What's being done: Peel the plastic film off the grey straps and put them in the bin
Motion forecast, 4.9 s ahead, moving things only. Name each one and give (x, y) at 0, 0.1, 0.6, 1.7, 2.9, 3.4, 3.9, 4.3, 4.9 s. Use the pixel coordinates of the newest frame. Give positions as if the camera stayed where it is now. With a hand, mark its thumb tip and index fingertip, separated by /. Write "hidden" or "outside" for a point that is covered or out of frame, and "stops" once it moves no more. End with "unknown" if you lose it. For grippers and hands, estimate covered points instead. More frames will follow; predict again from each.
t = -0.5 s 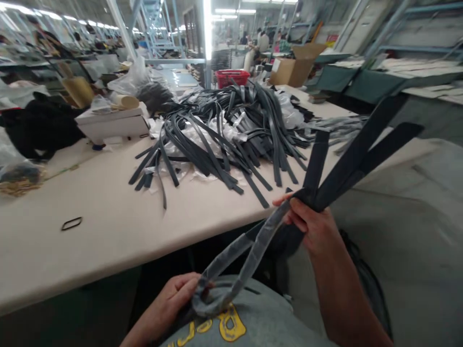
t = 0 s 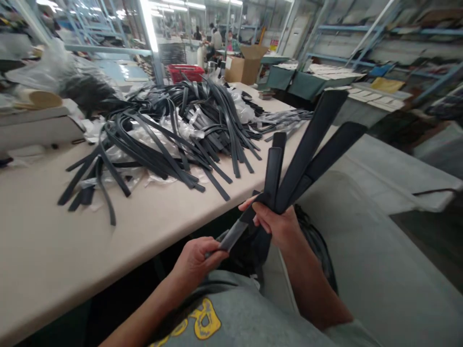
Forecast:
bunch of dark grey straps: (281, 196) (308, 196) (357, 229) (221, 229) (224, 202) (149, 243) (91, 234) (44, 238) (48, 255)
clear plastic film sleeve: hidden hidden hidden hidden (148, 185) (115, 215) (88, 236) (64, 283) (75, 315)
left hand: (229, 254)/(229, 261) (223, 253)/(226, 253) (193, 252)/(194, 242) (196, 248)/(202, 241) (149, 208)/(157, 205) (115, 242)/(127, 234) outside/(3, 213) (64, 286)/(82, 274) (78, 318)/(100, 292)
right hand: (254, 203)/(246, 208) (280, 196)/(273, 198) (342, 215)/(342, 221) (213, 242)/(210, 251) (211, 208)/(203, 217) (152, 244)/(154, 249) (65, 274)/(86, 275) (7, 283)/(43, 274) (16, 299)/(46, 295)

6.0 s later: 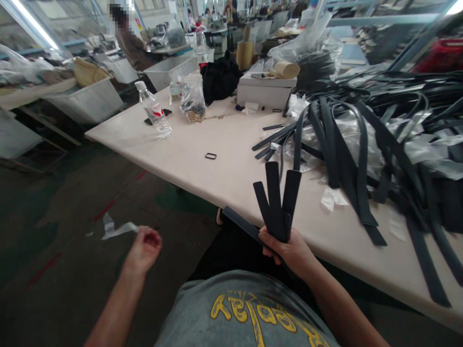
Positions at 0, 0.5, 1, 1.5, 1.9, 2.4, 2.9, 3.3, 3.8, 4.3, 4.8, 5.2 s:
bunch of dark grey straps: (276, 220) (263, 235) (236, 224) (231, 222) (228, 221) (216, 222) (217, 222) (219, 224) (242, 212) (220, 271) (257, 251) (298, 257)
clear plastic film sleeve: (119, 229) (208, 220) (201, 222) (190, 217) (182, 216) (194, 219) (194, 220) (194, 221) (202, 221) (204, 229) (209, 240) (177, 251)
left hand: (146, 223)/(145, 235) (212, 222)/(214, 223) (208, 226)/(210, 225) (201, 225)/(204, 224) (200, 224)/(202, 222) (208, 228)/(210, 227) (206, 225)/(207, 223) (207, 225)/(207, 224) (205, 224)/(209, 222) (206, 230)/(209, 228) (180, 218)/(191, 215) (166, 202)/(172, 195)
right hand: (258, 233)/(261, 241) (249, 246)/(254, 252) (230, 241)/(235, 251) (223, 237)/(231, 247) (219, 230)/(226, 241) (215, 230)/(224, 242) (215, 230)/(225, 242) (215, 232)/(225, 243) (228, 218)/(229, 224) (223, 256)/(213, 253) (246, 251)/(241, 253) (278, 254)/(272, 258)

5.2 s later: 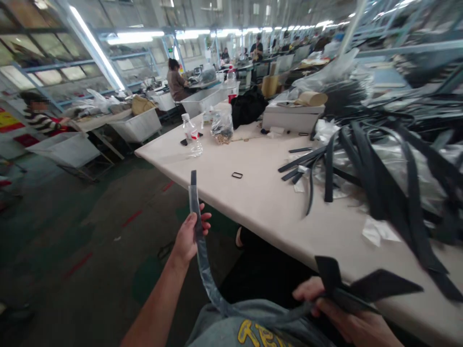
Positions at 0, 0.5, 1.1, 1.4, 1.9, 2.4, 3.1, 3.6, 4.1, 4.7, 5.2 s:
bunch of dark grey straps: (339, 294) (432, 269) hidden hidden hidden hidden hidden hidden hidden hidden hidden
bunch of dark grey straps: hidden hidden hidden hidden hidden hidden outside outside (360, 237) (338, 243) (273, 250)
clear plastic film sleeve: (203, 265) (331, 297) outside hidden hidden hidden hidden hidden hidden hidden hidden
clear plastic film sleeve: hidden hidden hidden hidden hidden hidden (392, 235) (380, 227) (352, 272) (304, 215) (158, 222)
left hand: (196, 215)/(202, 208) (307, 290)/(310, 299) outside (378, 343)/(366, 328) (350, 316)/(335, 297) (351, 328)/(342, 312) (360, 300)/(364, 302) (368, 236)/(368, 239) (327, 287)/(336, 271) (258, 221)/(254, 233) (178, 212)/(185, 214)
right hand: (313, 285)/(305, 290) (393, 267)/(359, 260) unknown

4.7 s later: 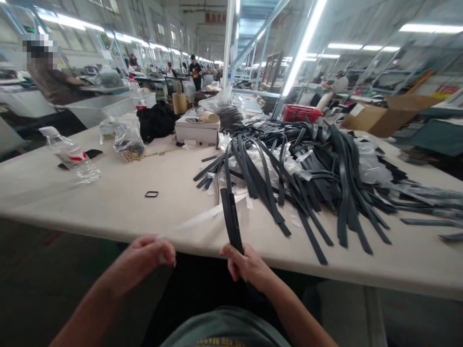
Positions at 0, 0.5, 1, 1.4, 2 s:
bunch of dark grey straps: (233, 229) (191, 260) (169, 286) (168, 288) (160, 279)
clear plastic film sleeve: (199, 219) outside (111, 279) (116, 281) (119, 285)
left hand: (161, 241)/(161, 256) (46, 279)/(60, 276) (114, 274)/(118, 272) (119, 276)/(124, 275) (134, 284)/(139, 282)
right hand: (225, 246)/(221, 258) (195, 274)/(196, 298) (166, 308)/(185, 318) (164, 311)/(184, 321) (151, 298)/(164, 306)

